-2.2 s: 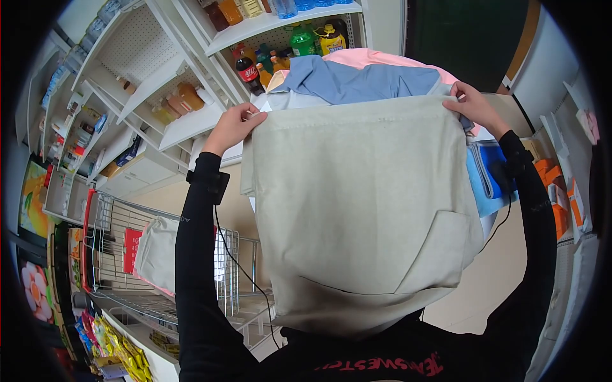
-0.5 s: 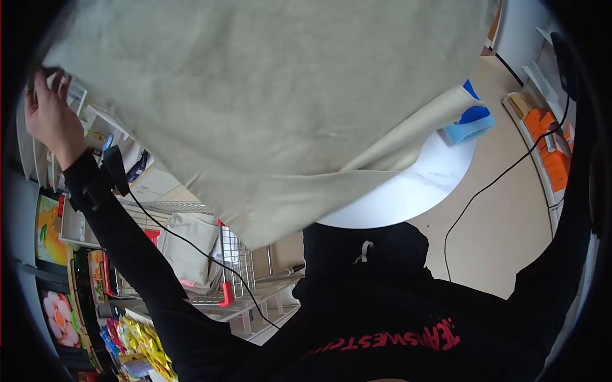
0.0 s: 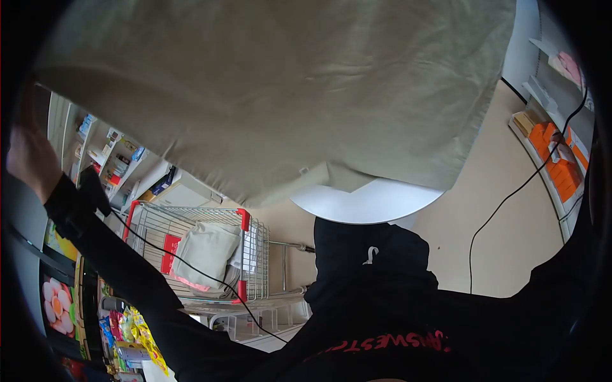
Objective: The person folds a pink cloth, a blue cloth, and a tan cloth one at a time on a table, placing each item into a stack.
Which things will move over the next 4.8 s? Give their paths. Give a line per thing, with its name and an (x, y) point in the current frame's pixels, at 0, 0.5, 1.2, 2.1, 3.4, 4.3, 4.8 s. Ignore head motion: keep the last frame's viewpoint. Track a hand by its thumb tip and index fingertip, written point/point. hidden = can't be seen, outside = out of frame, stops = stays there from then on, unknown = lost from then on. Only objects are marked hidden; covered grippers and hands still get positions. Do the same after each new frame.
large tan cloth: hidden (319, 134) (330, 137) (343, 158) (360, 206) (362, 196) (342, 160)

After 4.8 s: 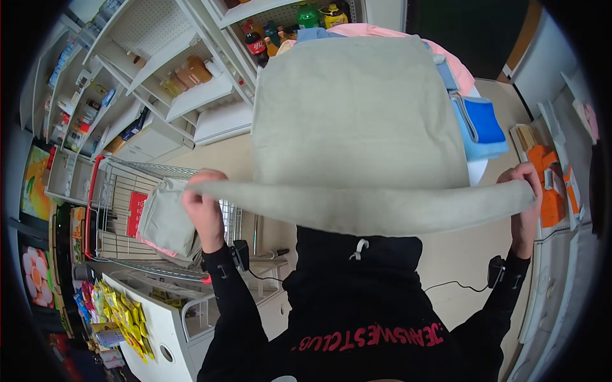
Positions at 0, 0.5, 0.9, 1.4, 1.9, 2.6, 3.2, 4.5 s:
large tan cloth: (359, 143) (345, 101) (349, 100) (346, 94) (351, 101) (350, 100) (350, 100) (352, 92)
left hand: (219, 178)/(221, 189) (203, 82)/(211, 81) (265, 55)/(262, 64) (260, 41)/(260, 48) (274, 56)/(270, 64) (282, 57)/(279, 60) (273, 58)/(274, 64) (267, 64)/(268, 75)
right hand: (512, 183)/(510, 183) (491, 74)/(485, 75) (414, 37)/(417, 44) (420, 32)/(422, 39) (415, 43)/(418, 47) (419, 38)/(420, 42) (418, 44)/(424, 41) (430, 57)/(434, 65)

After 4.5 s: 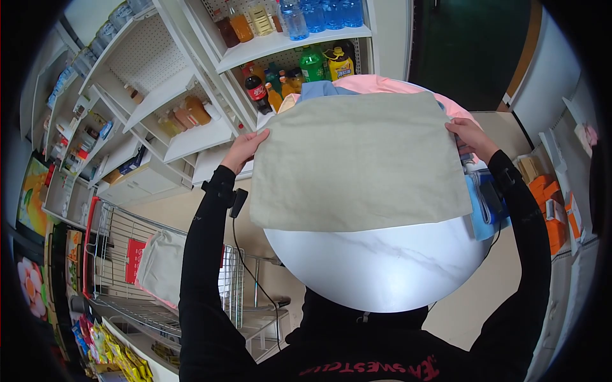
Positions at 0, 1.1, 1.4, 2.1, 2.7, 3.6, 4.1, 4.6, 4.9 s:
large tan cloth: (361, 160) (359, 162) (360, 164) (362, 166) (361, 166) (416, 161) (409, 162) (415, 160) (416, 160)
left hand: (269, 130)/(270, 140) (259, 135)/(262, 138) (264, 146)/(268, 150) (268, 168)/(269, 163) (266, 151)/(262, 145) (416, 106)/(413, 83) (378, 164)/(372, 142) (408, 234)/(436, 200) (396, 232)/(420, 201)
right hand: (446, 123)/(448, 128) (450, 133)/(452, 135) (445, 144)/(446, 147) (448, 151)/(451, 146) (452, 160)/(452, 130) (436, 126)/(404, 127) (429, 138)/(409, 138) (428, 145)/(415, 140) (440, 141)/(430, 129)

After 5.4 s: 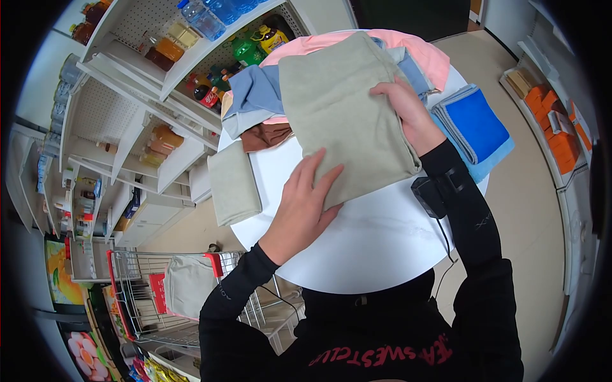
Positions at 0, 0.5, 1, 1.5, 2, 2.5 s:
large tan cloth: (348, 117) (342, 123) (310, 163) (317, 158) (323, 157) (326, 153)
left hand: (337, 205)/(340, 165) (322, 196)/(319, 176) (246, 231)/(255, 214) (336, 244)/(340, 219) (335, 249)/(343, 235) (336, 242)/(346, 226)
right hand: (374, 90)/(365, 73) (371, 91)/(364, 78) (356, 100)/(346, 97) (357, 96)/(357, 77) (358, 95)/(359, 76) (355, 90)/(355, 63)

